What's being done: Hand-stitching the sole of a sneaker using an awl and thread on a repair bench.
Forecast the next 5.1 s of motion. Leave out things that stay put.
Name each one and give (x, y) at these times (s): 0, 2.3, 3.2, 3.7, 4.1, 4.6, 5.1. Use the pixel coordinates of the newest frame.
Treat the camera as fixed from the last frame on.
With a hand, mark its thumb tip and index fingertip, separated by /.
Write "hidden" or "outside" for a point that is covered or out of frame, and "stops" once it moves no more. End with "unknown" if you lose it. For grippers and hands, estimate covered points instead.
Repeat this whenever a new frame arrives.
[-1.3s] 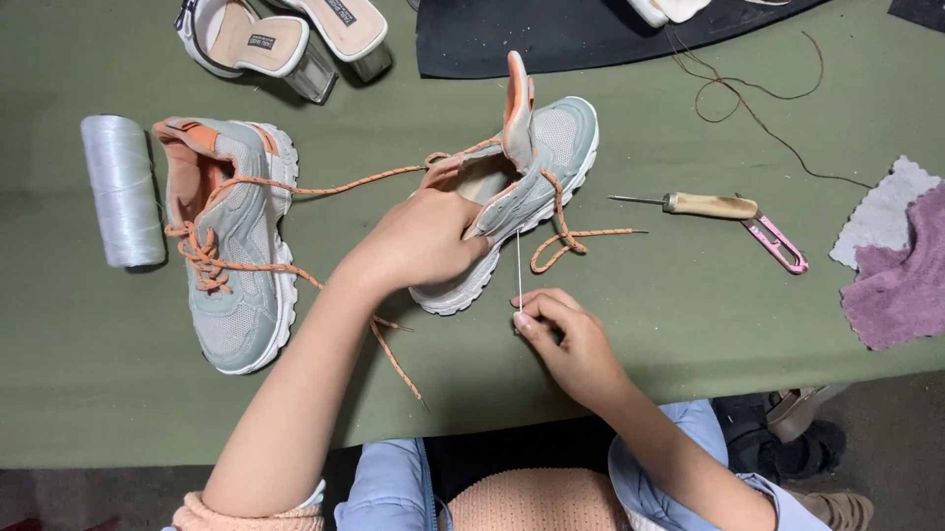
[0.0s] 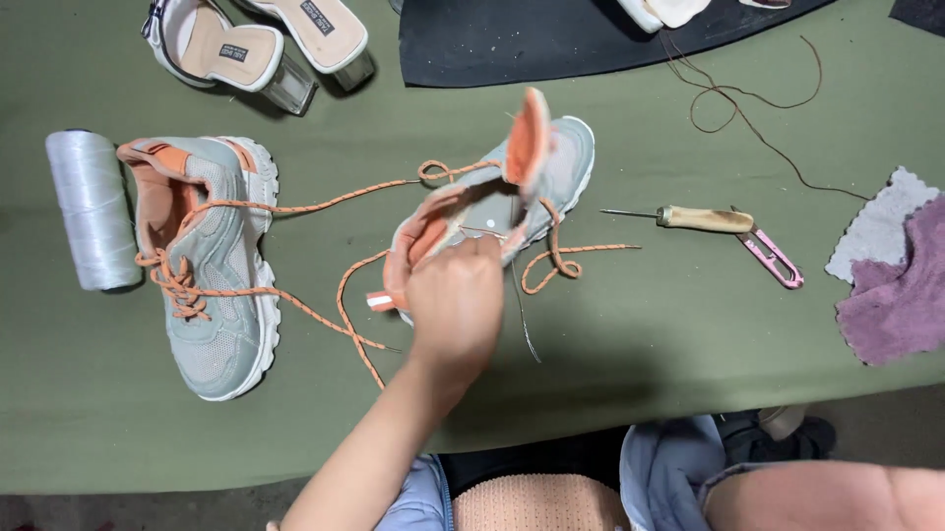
wooden-handled awl: (681, 217) (681, 217) (693, 292) (518, 279) (602, 252) (624, 247) (583, 310)
white stitching thread: (523, 314) (523, 314) (523, 314) (529, 283) (533, 258) (540, 263) (507, 295)
left hand: (465, 271)/(479, 270) outside/(877, 446) (466, 264)/(412, 227) (474, 267)/(436, 234) (479, 263)/(445, 241) (476, 255)/(433, 231) (479, 267)/(418, 210)
right hand: (858, 347)/(857, 443) (722, 336)/(734, 294) (644, 287)/(657, 271) (486, 294)/(494, 284) (554, 261)/(551, 280) (585, 259)/(586, 271) (587, 326)/(573, 291)

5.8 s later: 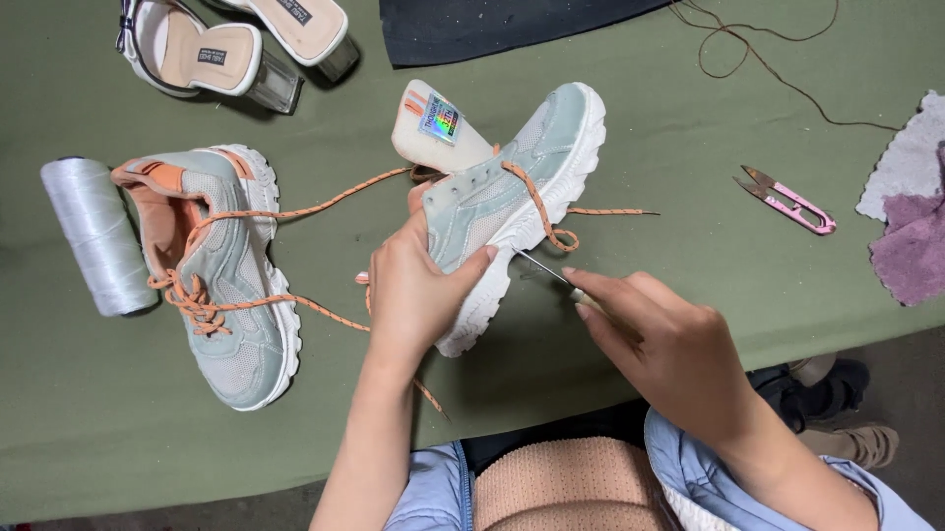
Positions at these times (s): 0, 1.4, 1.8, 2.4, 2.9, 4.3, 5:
grey and orange sneaker, partly unlaced: (502, 207) (502, 209) (509, 210) (505, 208) (497, 208) (488, 201) (537, 242)
wooden-handled awl: (582, 296) (559, 297) (558, 296) (546, 290) (543, 279) (532, 262) (596, 316)
left hand: (487, 254)/(455, 203) (495, 268)/(464, 251) (498, 265)/(452, 279) (497, 263)/(450, 280) (499, 261)/(462, 270) (482, 255)/(450, 265) (558, 312)/(562, 283)
right hand: (588, 310)/(571, 283) (602, 334)/(552, 282) (603, 347)/(553, 288) (553, 307)/(546, 277) (553, 284)/(541, 271) (546, 281)/(516, 248) (598, 315)/(588, 316)

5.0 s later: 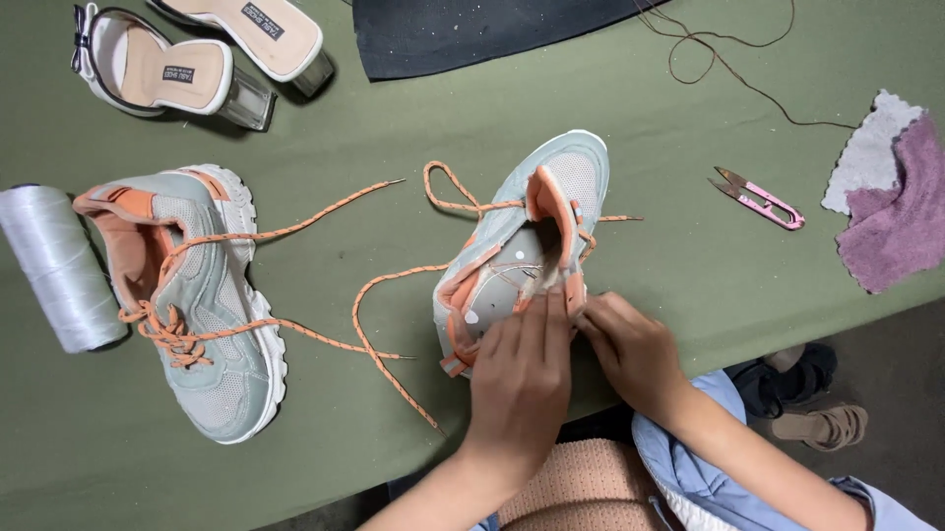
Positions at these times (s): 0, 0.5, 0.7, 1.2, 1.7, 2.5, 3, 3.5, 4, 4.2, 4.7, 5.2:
grey and orange sneaker, partly unlaced: (524, 251) (531, 244) (528, 237) (531, 241) (538, 254) (542, 257) (538, 270) (499, 255) (481, 257) (489, 264) (505, 305) (547, 338)
wooden-handled awl: (586, 320) (585, 314) (577, 310) (578, 314) hidden hidden (596, 360) (578, 326) (556, 323) (563, 330) (573, 363) hidden
left hand: (552, 320)/(554, 291) (513, 306)/(514, 295) (526, 301)/(508, 271) (518, 306)/(498, 273) (495, 343)/(510, 341) (496, 359)/(508, 359) (505, 343)/(512, 348) (503, 307)/(473, 306) (438, 310)/(455, 311) (464, 308)/(482, 322) (522, 356)/(523, 374) (559, 415)/(541, 384)
right hand: (587, 319)/(577, 320) (578, 321)/(574, 294) (581, 320)/(571, 292) (582, 325)/(569, 297) (610, 333)/(605, 335) (612, 347)/(615, 359) (591, 354)/(587, 368) (575, 337)/(566, 310) (553, 338)/(544, 304) (557, 343)/(552, 312) (563, 370)/(563, 347) (590, 406)/(619, 430)

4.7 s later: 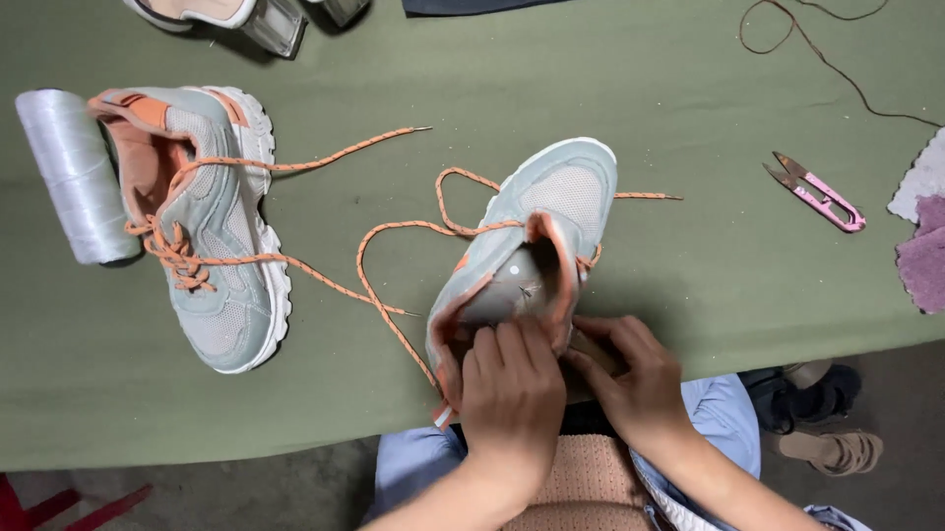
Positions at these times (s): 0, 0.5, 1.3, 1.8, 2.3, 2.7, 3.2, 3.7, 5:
grey and orange sneaker, partly unlaced: (520, 273) (560, 314) (559, 331) (553, 314) (556, 313) (558, 313) (563, 315) (560, 316) (568, 318)
left hand: (531, 327)/(529, 347) (562, 394)/(547, 361) (550, 381)/(550, 375) (568, 380)/(555, 365) (559, 373)/(554, 362) (558, 370)/(552, 363) (579, 389)/(550, 413) (575, 385)/(553, 409) (567, 377)/(557, 374)
right hand: (572, 350)/(575, 327) (594, 393)/(620, 421) (588, 373)/(579, 382) (598, 385)/(597, 389) (604, 389)/(611, 382) (607, 394)/(606, 372) (605, 400)/(620, 415) (626, 397)/(625, 404) (614, 401)/(622, 400)

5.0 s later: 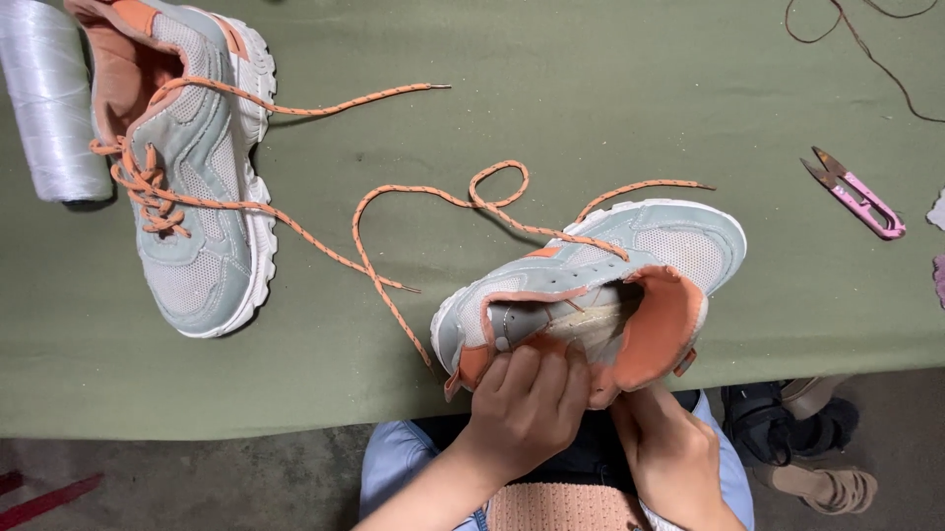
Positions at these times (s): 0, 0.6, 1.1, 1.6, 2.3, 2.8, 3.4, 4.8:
grey and orange sneaker, partly unlaced: (588, 298) (587, 297) (591, 297) (592, 290) (589, 280) (591, 286) (591, 277) (584, 240)
wooden-handled awl: hidden hidden hidden (594, 380) (598, 380) (601, 388) (605, 388) (624, 316)
left hand: (583, 362)/(570, 360) (585, 365)/(569, 365) (584, 359)/(566, 367) (549, 334)/(559, 355) (521, 353)/(542, 345) (527, 344)/(546, 349) (536, 336)/(552, 341) (534, 273)/(517, 294)
right hand: (619, 407)/(627, 406) (622, 409)/(630, 420) (621, 407)/(621, 423) (601, 387)/(583, 379) (597, 393)/(595, 368) (598, 400)/(599, 372) (612, 398)/(589, 393) (637, 320)/(657, 325)

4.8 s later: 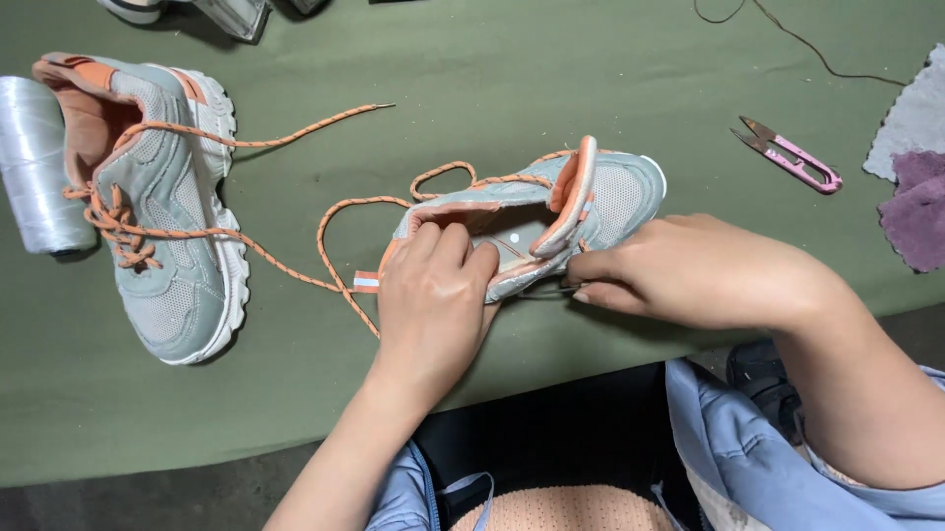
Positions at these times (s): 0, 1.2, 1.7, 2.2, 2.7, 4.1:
wooden-handled awl: (576, 294) (583, 316) (585, 322) (586, 322) (585, 324) (553, 348)
left hand: (484, 262)/(468, 283) (491, 294)/(488, 269) (488, 289)/(486, 267) (489, 286)/(484, 264) (488, 287)/(486, 266) (499, 273)/(489, 266)
right hand: (587, 295)/(609, 298) (582, 329)/(585, 321) (583, 333)/(589, 331) (585, 334)/(588, 328) (584, 336)/(585, 330) (554, 352)/(542, 341)

